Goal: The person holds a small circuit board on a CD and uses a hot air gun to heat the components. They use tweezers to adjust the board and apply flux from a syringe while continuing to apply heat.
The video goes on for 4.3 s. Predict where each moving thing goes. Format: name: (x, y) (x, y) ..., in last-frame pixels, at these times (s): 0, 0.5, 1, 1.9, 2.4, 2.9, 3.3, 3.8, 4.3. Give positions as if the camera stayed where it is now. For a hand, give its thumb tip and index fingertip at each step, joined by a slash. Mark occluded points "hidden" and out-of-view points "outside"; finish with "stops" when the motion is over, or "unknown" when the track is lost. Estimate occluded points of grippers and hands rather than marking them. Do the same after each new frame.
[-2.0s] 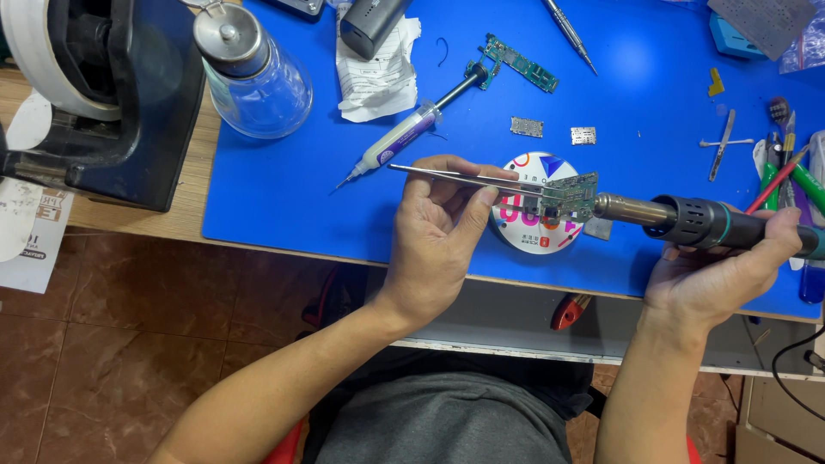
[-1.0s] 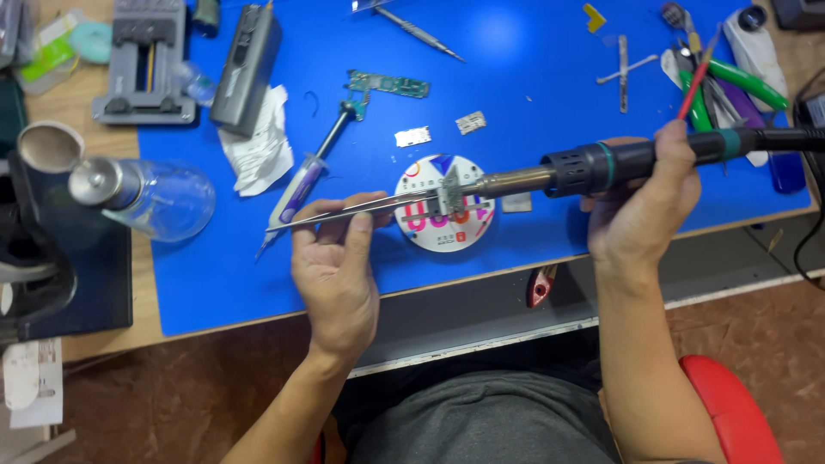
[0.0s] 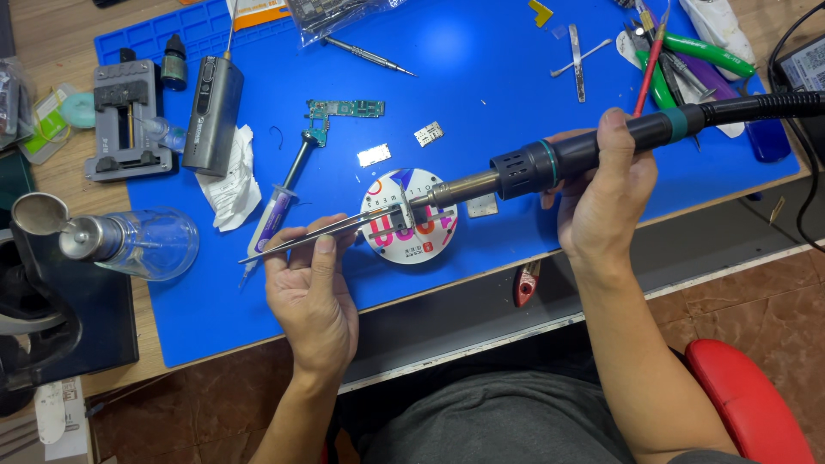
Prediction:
metal tweezers: (320, 233) (319, 234) (315, 236) (300, 239) (312, 235) (313, 237) (316, 236) (305, 238) (299, 240)
right hand: (612, 122)/(593, 133) (612, 122)/(591, 138) (635, 123)/(602, 135) (615, 129)/(585, 144) (634, 122)/(608, 130) (636, 119)/(601, 129) (633, 123)/(607, 128) (627, 126)/(598, 132) (611, 127)/(586, 142)

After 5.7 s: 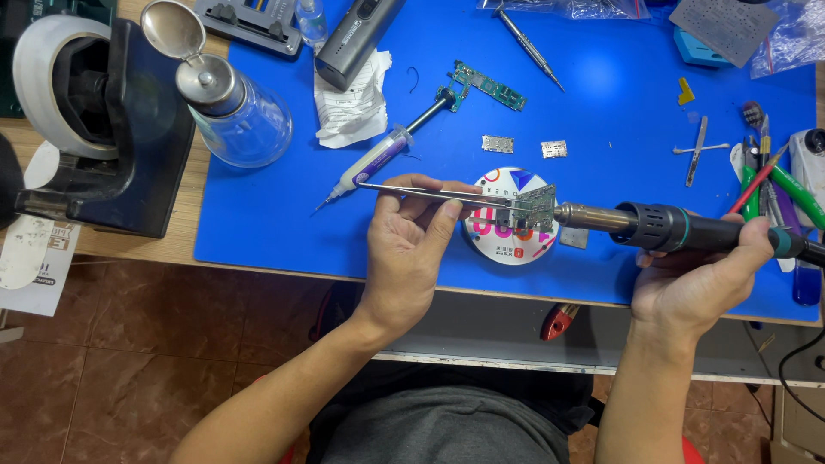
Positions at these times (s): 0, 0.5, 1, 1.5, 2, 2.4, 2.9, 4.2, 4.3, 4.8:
right hand: (762, 228)/(712, 228) (761, 229)/(713, 226) (759, 230)/(710, 226) (758, 229)/(708, 225) (757, 230)/(710, 228) (759, 230)/(709, 229) (767, 227)/(722, 224) (788, 229)/(746, 219) stops

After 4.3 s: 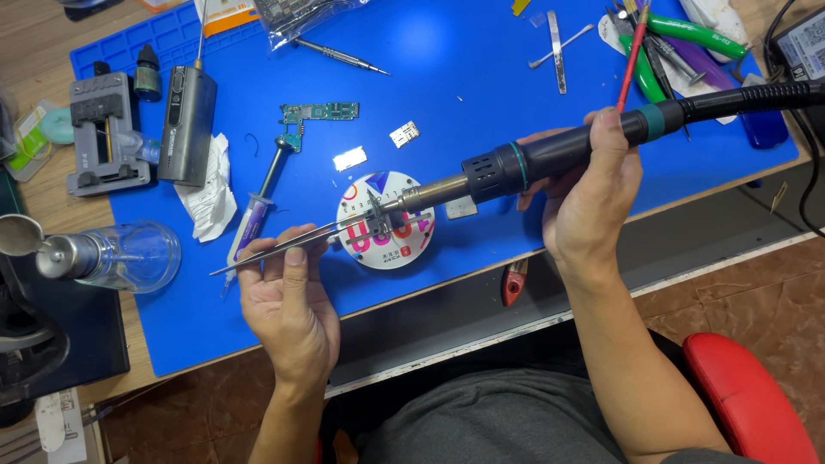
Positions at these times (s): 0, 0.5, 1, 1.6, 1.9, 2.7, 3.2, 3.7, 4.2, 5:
metal tweezers: (290, 245) (284, 248) (270, 253) (260, 258) (259, 257) stops
left hand: (297, 250)/(271, 242) (295, 252)/(271, 242) (284, 257)/(263, 248) (277, 260)/(258, 253) stops
right hand: (614, 116)/(587, 119) (609, 118)/(584, 123) (588, 131)/(563, 134) (573, 133)/(559, 141) (573, 134)/(558, 142) (573, 136)/(559, 142) (573, 135)/(558, 143) (572, 139)/(550, 148) (570, 139)/(551, 149) (564, 141)/(547, 158)

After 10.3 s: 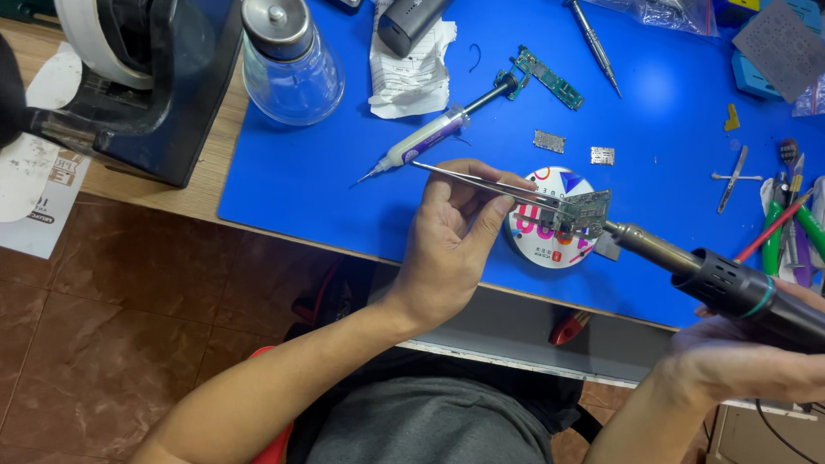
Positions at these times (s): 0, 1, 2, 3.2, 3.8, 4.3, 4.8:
black hot air gun: (750, 296) (753, 292) (765, 291) (786, 304) (795, 367) (783, 347) (765, 336)
metal tweezers: (486, 183) (493, 183) (540, 220) (552, 218) (557, 224) (569, 236) (538, 218)
round white printed holder with clamped circuit board: (554, 218) (554, 218) (576, 219) (552, 207) (567, 202) stops
left hand: (508, 202)/(497, 177) (515, 203)/(505, 177) (542, 275)/(577, 181) (551, 264)/(545, 217) (583, 256)/(552, 223) (593, 241)/(602, 217) (535, 229)/(543, 208)
right hand: outside/(784, 303) outside/(782, 292) outside outside outside outside outside

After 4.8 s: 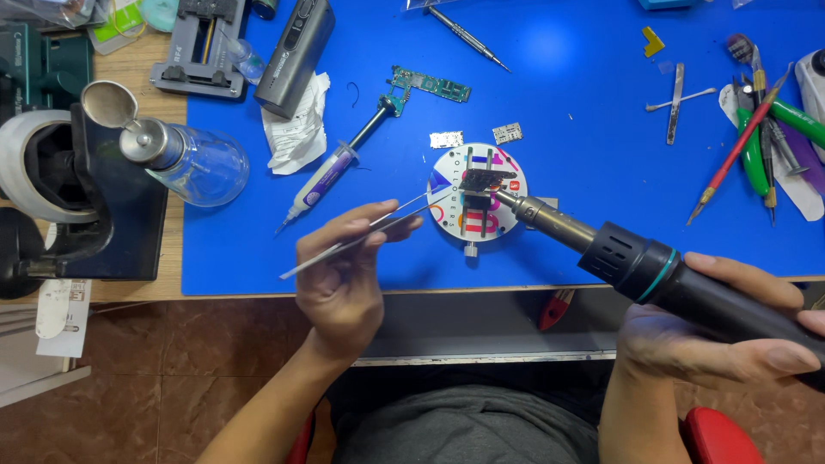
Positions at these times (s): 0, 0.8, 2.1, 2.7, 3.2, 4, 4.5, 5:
black hot air gun: (670, 278) (631, 326) (609, 315) (598, 315) (602, 315) (609, 315) stops
metal tweezers: (367, 233) (415, 273) (415, 266) stops
left hand: (373, 242)/(363, 224) (429, 269)/(419, 268) (437, 254)/(429, 249) stops
right hand: (798, 360)/(789, 303) (657, 419)/(715, 353) (677, 346)/(642, 331) (664, 351)/(619, 333) (667, 353)/(630, 336) (678, 345)/(651, 334) stops

